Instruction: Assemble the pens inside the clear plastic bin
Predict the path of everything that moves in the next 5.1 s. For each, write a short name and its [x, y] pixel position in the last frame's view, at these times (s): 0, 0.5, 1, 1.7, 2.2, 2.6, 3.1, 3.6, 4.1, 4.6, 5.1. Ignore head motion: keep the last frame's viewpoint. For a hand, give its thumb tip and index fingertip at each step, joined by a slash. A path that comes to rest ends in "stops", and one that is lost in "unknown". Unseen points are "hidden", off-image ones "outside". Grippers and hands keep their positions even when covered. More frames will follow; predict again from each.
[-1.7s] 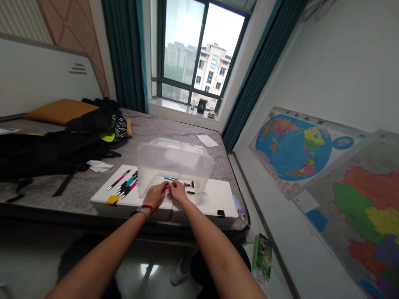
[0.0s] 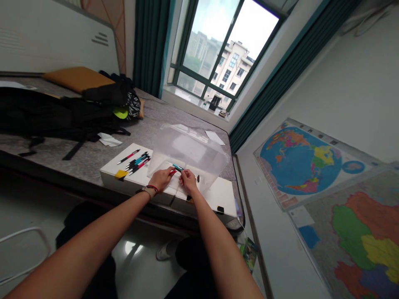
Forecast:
red pen barrel: [172, 172] [174, 172] [169, 169] [166, 165] [165, 165] [165, 166] [167, 165] [167, 165] [167, 165] [166, 166] [171, 168]
left hand: [175, 172]/[174, 169] [174, 172]/[172, 173] [171, 170]/[172, 167] [169, 167]/[167, 166] [169, 167]/[168, 166] [168, 166]/[170, 165] [169, 168]/[170, 163] [169, 168]/[169, 165] [169, 168]/[169, 165] [170, 168]/[170, 166] [172, 171]/[173, 169]
right hand: [182, 170]/[182, 173] [181, 170]/[180, 176] [187, 168]/[182, 175] [186, 168]/[183, 168] [183, 174]/[179, 172] [180, 170]/[175, 169] [169, 163]/[170, 165] [169, 163]/[170, 165] [170, 163]/[170, 164] [176, 160]/[176, 157] [174, 170]/[173, 169]

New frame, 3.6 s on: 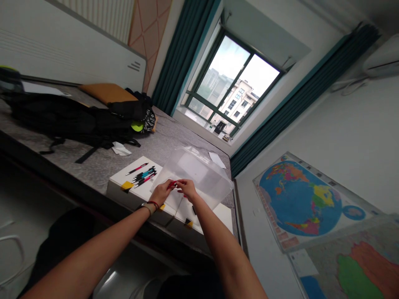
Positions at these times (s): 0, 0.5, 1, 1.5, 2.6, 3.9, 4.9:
right hand: [176, 182]/[176, 183] [176, 182]/[175, 182] [182, 180]/[182, 176] [178, 189]/[178, 188] [184, 185]/[182, 182] [183, 181]/[189, 166] [179, 179]/[180, 180]

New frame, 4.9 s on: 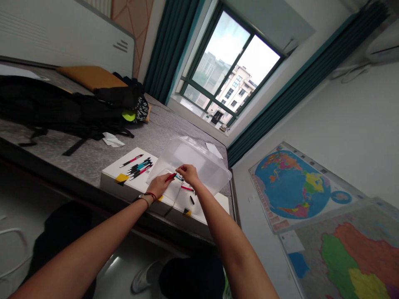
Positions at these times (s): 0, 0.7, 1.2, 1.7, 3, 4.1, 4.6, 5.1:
red pen barrel: [171, 177] [169, 175] [170, 175] [171, 176] [178, 175] stops
right hand: [176, 170]/[178, 171] [179, 187]/[176, 186] [180, 182]/[178, 182] [176, 175]/[174, 172] [182, 175]/[180, 175] [185, 175]/[181, 174] [185, 173]/[182, 173] [181, 174]/[179, 173]

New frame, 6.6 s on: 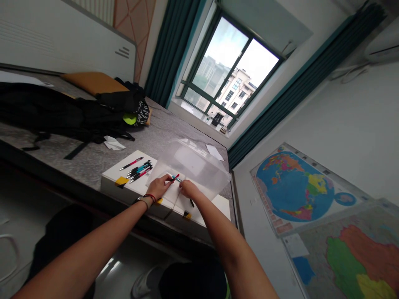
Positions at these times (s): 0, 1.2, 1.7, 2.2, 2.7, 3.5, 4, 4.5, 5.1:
red pen barrel: [177, 176] [180, 177] [182, 179] [188, 181] [187, 183] [188, 183] stops
right hand: [183, 189]/[180, 188] [176, 179]/[177, 173] [182, 181]/[182, 180] [189, 183]/[188, 182] [187, 183]/[186, 183] [193, 183]/[192, 187] [193, 183]/[193, 186] [188, 183]/[188, 184] [187, 182]/[183, 185]

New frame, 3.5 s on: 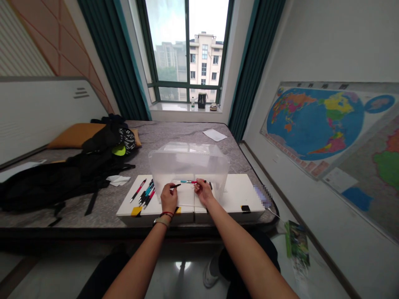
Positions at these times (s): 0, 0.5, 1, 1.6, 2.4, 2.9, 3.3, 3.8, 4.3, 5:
black pen grip section: [175, 186] [176, 187] [177, 188] [183, 189] [181, 191] [182, 191] [181, 190] [183, 189] stops
left hand: [175, 189]/[175, 186] [175, 189]/[175, 186] [177, 189]/[177, 187] [184, 191]/[183, 189] [184, 191]/[183, 191] [186, 192]/[183, 191] [185, 191]/[182, 191] [185, 191]/[185, 188] stops
right hand: [198, 180]/[200, 183] [198, 180]/[201, 183] [193, 183]/[195, 183] [192, 182]/[191, 186] [190, 184]/[189, 187] [188, 184]/[189, 191] [188, 185]/[187, 184] [190, 184]/[190, 186] stops

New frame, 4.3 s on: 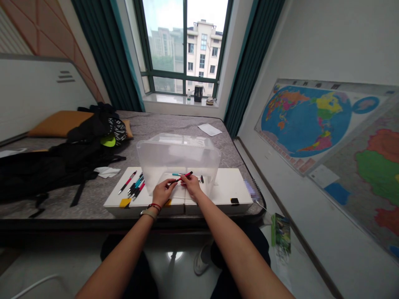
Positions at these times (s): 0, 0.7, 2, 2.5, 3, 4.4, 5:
red pen barrel: [186, 175] [187, 175] [185, 175] [178, 170] stops
right hand: [182, 175]/[182, 177] [183, 174]/[184, 177] [181, 175]/[182, 177] [178, 178]/[178, 180] [191, 173]/[190, 172] [198, 178]/[197, 178] [198, 179]/[197, 177]

